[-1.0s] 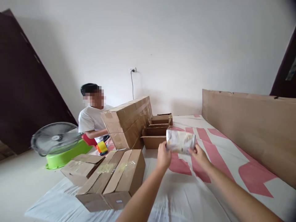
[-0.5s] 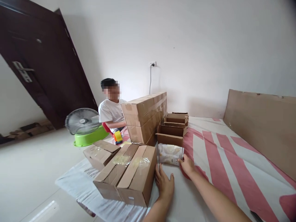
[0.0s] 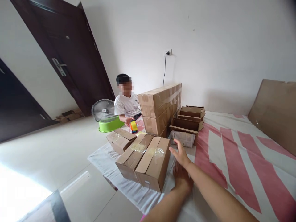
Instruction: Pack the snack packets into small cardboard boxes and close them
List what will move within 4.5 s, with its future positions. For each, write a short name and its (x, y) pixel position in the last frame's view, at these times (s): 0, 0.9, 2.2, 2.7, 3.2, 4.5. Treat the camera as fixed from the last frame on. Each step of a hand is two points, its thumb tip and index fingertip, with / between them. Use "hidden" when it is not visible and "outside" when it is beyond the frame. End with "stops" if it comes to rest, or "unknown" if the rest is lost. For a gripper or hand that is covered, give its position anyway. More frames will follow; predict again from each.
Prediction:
small cardboard box: (154, 162) (229, 217) (230, 218) outside outside outside
green utility knife: hidden outside (238, 210) outside outside hidden
right hand: (171, 148)/(174, 141) outside outside/(237, 207) outside outside outside

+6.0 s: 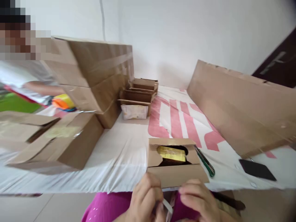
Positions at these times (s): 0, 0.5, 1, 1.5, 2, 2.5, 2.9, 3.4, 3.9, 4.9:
small cardboard box: (175, 162) (176, 163) (176, 163) (177, 163) (174, 162) (139, 121) (136, 106) stops
yellow snack box: (172, 154) (172, 154) (172, 154) (172, 154) (167, 154) (205, 135) (184, 160) (187, 121) (155, 145) (129, 117)
right hand: outside/(185, 198) (247, 166)/(243, 169) (258, 179)/(264, 185) (213, 160)/(210, 157) (177, 161)/(174, 153) (219, 144)/(219, 134) (187, 163)/(191, 150) (192, 130)/(194, 123) (164, 150)/(165, 143) (149, 149)/(146, 150)

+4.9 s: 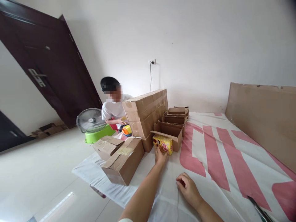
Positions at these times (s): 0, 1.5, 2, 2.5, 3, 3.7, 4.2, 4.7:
small cardboard box: (124, 160) hidden hidden (179, 194) (210, 213) (180, 206) (194, 206) (201, 206)
small cardboard box: (107, 147) (113, 152) (125, 163) (131, 167) stops
green utility knife: (260, 210) (260, 210) (260, 210) (260, 210) (220, 201) (188, 193) (198, 197) (224, 206)
left hand: (167, 154)/(162, 147) (123, 148)/(114, 140) (132, 164)/(127, 156) (148, 196)/(147, 181) (188, 214)/(185, 197) (185, 220)/(184, 199) (185, 215)/(184, 199) (184, 214)/(184, 199)

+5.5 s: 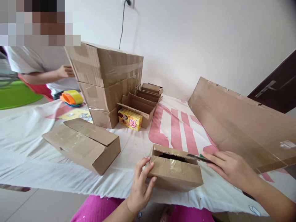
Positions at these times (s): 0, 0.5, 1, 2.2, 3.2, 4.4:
small cardboard box: (175, 168) (172, 178) (172, 173) (175, 174) (174, 172) (166, 172)
green utility knife: (201, 158) hidden hidden (220, 195) stops
blue snack packet: hidden (172, 172) (172, 172) (172, 172) (172, 172) (164, 166)
left hand: (152, 177)/(153, 165) (151, 193)/(158, 189) (137, 162)/(137, 160) (156, 189)/(147, 158) (155, 160)/(154, 161) (171, 197)/(163, 180)
right hand: (211, 162)/(203, 153) (201, 172)/(197, 168) (175, 190)/(173, 177) (187, 189)/(196, 168) (183, 197)/(195, 176) (171, 170)/(168, 171)

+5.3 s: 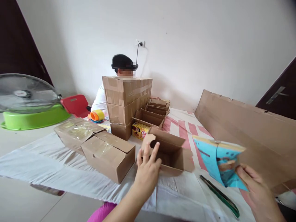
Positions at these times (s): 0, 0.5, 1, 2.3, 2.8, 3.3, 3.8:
small cardboard box: (167, 153) (155, 129) stops
blue snack packet: (221, 162) (194, 201) (215, 201) (171, 180) (167, 160) (153, 153) (153, 153)
left hand: (156, 165)/(159, 168) (187, 208)/(192, 200) (189, 205)/(196, 197) (157, 171)/(157, 170) (153, 171)/(148, 159) (151, 169)/(145, 158) (156, 160)/(143, 152)

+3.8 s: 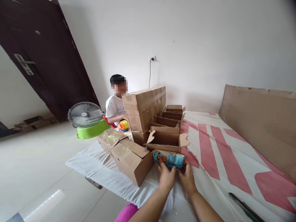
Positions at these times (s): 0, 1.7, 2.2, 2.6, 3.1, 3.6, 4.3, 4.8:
small cardboard box: (131, 160) (131, 160) (131, 160) (150, 166) (153, 166) (179, 174) (197, 179) (196, 178)
small cardboard box: (111, 139) (112, 141) (113, 141) (117, 143) (123, 147) stops
green utility knife: (246, 208) (246, 208) (246, 208) (246, 208) (246, 208) (246, 208) (242, 210) (198, 168)
blue snack packet: (168, 159) (160, 153) (158, 151) (160, 148) (162, 145) stops
left hand: (172, 167)/(159, 157) (104, 136)/(98, 134) (107, 135)/(101, 136) unknown
right hand: (178, 168)/(182, 160) (173, 171)/(177, 160) (169, 153)/(169, 153) (166, 156)/(165, 151) (178, 153)/(176, 157) (202, 186)/(198, 173) (251, 210)/(249, 205) (215, 172)/(209, 158)

